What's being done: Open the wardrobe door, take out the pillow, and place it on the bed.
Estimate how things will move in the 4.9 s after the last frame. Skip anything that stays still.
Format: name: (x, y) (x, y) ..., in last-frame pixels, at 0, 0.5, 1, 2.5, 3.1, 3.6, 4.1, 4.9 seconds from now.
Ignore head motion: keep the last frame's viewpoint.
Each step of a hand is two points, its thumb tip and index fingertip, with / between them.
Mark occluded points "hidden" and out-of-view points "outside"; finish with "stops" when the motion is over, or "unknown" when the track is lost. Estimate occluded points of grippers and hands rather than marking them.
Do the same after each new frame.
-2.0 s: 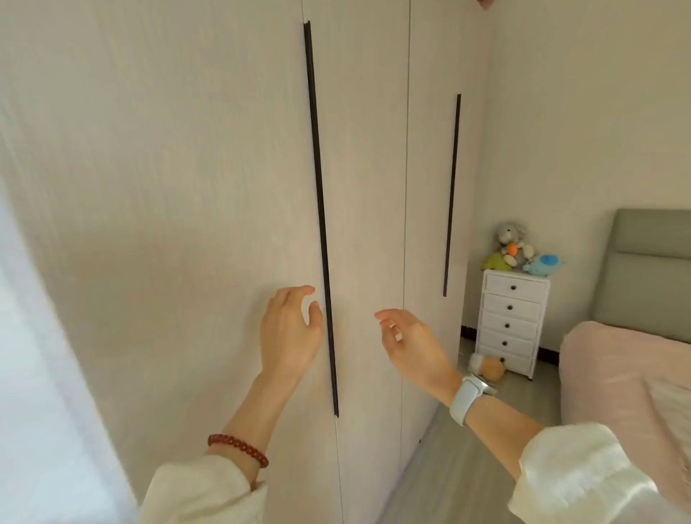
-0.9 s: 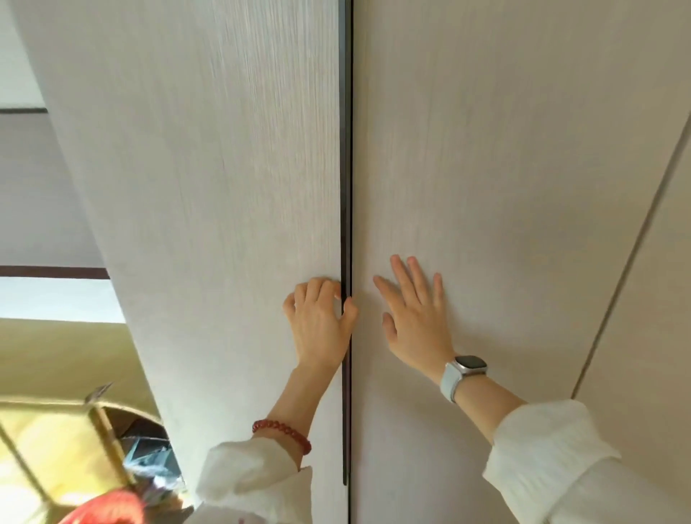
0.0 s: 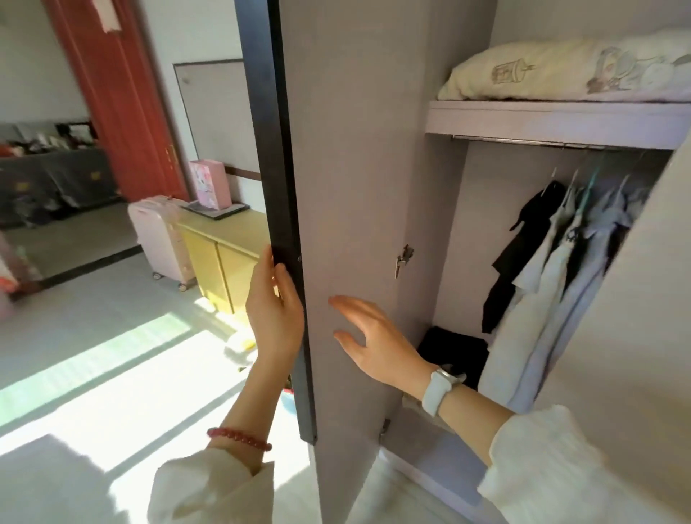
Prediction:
wardrobe door with black handle: (340, 238) (319, 168) stops
white cartoon-print pillow: (588, 71) (588, 71) (588, 71) (588, 71) (588, 71) (618, 64) (624, 51) outside
left hand: (278, 266)/(270, 240) (373, 309)/(376, 282) (630, 168)/(633, 145) unknown
right hand: (335, 328)/(328, 295) (423, 307)/(413, 293) outside unknown

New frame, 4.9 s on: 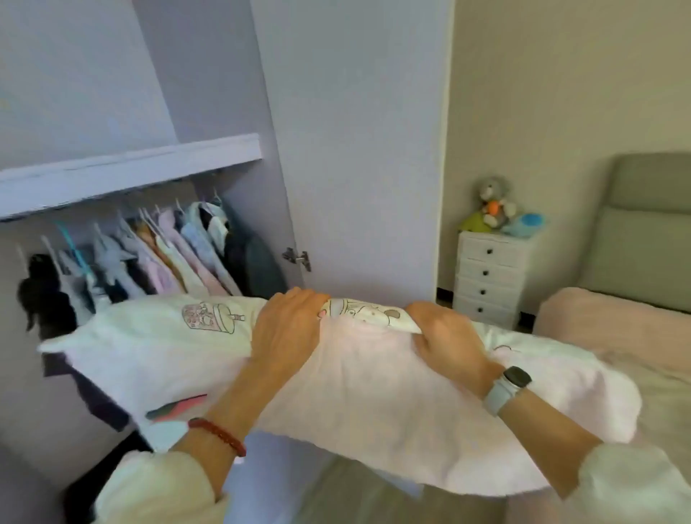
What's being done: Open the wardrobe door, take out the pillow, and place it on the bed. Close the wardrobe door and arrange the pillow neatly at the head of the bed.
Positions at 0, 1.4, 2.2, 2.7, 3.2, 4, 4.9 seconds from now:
plain wardrobe door: (362, 162) (367, 189) (237, 237) (210, 258) (217, 260) (219, 225) (214, 231)
left hand: (308, 310)/(319, 311) (320, 264)/(323, 243) outside unknown
right hand: (421, 338)/(408, 326) (413, 228)/(424, 220) (139, 333)/(156, 281) (128, 341)/(131, 288) (134, 333)/(131, 286) (194, 285)/(171, 252) (192, 288)/(165, 259)

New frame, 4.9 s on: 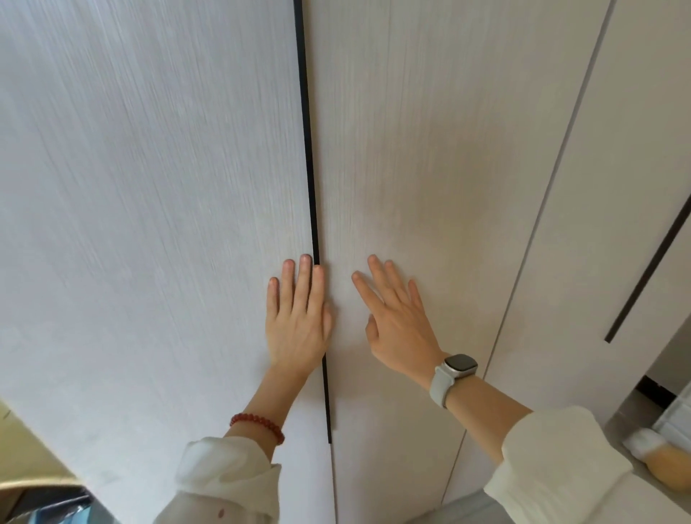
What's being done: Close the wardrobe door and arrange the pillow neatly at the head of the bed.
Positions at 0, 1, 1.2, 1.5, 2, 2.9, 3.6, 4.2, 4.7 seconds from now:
wardrobe door with black handle: (167, 248) (241, 347) (241, 347) hidden hidden hidden hidden hidden hidden
left hand: (320, 296)/(312, 258) (430, 434)/(427, 398) outside outside unknown
right hand: (373, 316)/(357, 270) (490, 469)/(482, 438) outside unknown

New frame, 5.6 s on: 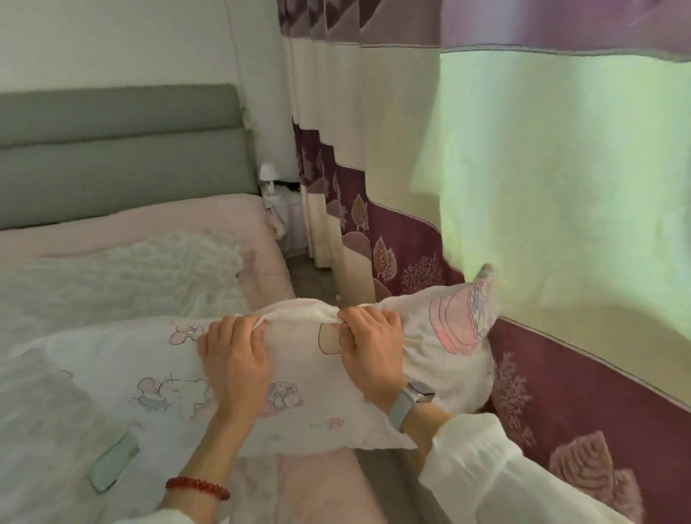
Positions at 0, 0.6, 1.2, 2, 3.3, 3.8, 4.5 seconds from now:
white cartoon-print pillow: (286, 384) (299, 279) (255, 180) (221, 140) (180, 178) (187, 180) (191, 182)
left hand: (258, 321)/(258, 328) (257, 253)/(259, 258) (222, 165)/(224, 167) (197, 132)/(197, 139) (181, 201)/(176, 213) (193, 206)/(182, 218) (200, 203)/(188, 218)
right hand: (346, 320)/(341, 322) (316, 242)/(311, 243) (264, 159)/(261, 161) (226, 133)/(226, 138) (192, 189)/(197, 188) (208, 183)/(206, 181) (212, 184)/(208, 183)

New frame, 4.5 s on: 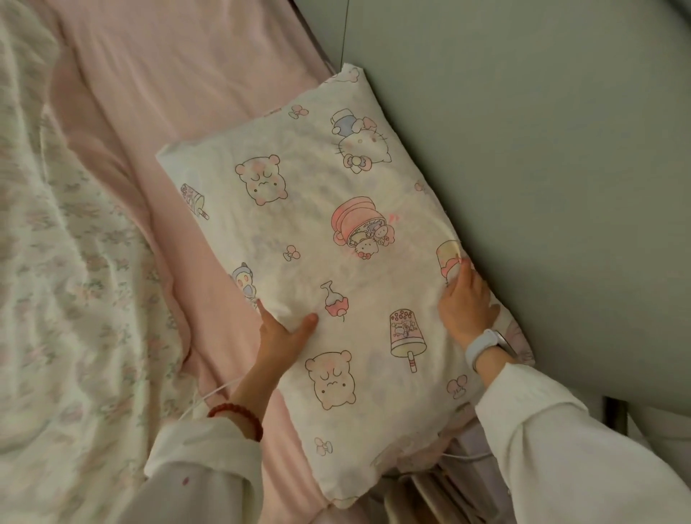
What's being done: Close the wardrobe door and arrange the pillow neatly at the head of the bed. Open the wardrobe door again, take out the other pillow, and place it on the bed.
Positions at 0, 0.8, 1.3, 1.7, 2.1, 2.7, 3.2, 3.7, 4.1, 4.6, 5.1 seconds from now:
white cartoon-print pillow: (345, 281) outside hidden hidden hidden hidden hidden hidden hidden hidden hidden
left hand: (318, 313)/(268, 294) outside outside unknown
right hand: (454, 280)/(466, 258) outside outside outside unknown

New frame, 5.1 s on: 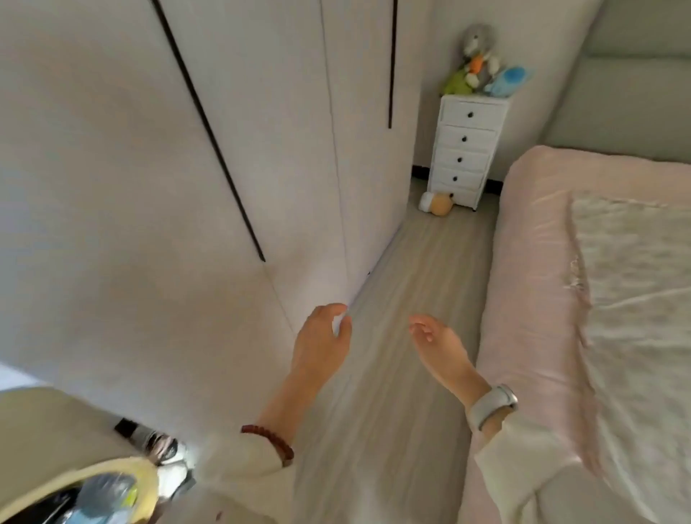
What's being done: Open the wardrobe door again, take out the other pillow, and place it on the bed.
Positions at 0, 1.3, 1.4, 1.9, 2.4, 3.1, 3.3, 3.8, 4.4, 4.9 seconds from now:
wardrobe door with black handle: (364, 119) (364, 119) outside outside outside outside outside outside hidden hidden
plain wardrobe door: (406, 103) (406, 103) (406, 103) (406, 103) (406, 103) (406, 103) (406, 103) outside outside outside
left hand: (345, 316)/(346, 306) outside outside outside outside (445, 42)/(439, 21) (419, 12)/outside outside outside outside
right hand: (414, 328)/(405, 321) outside outside (408, 3)/outside (474, 30)/(467, 9) (433, 30)/(426, 26) (423, 12)/(415, 5) outside outside outside

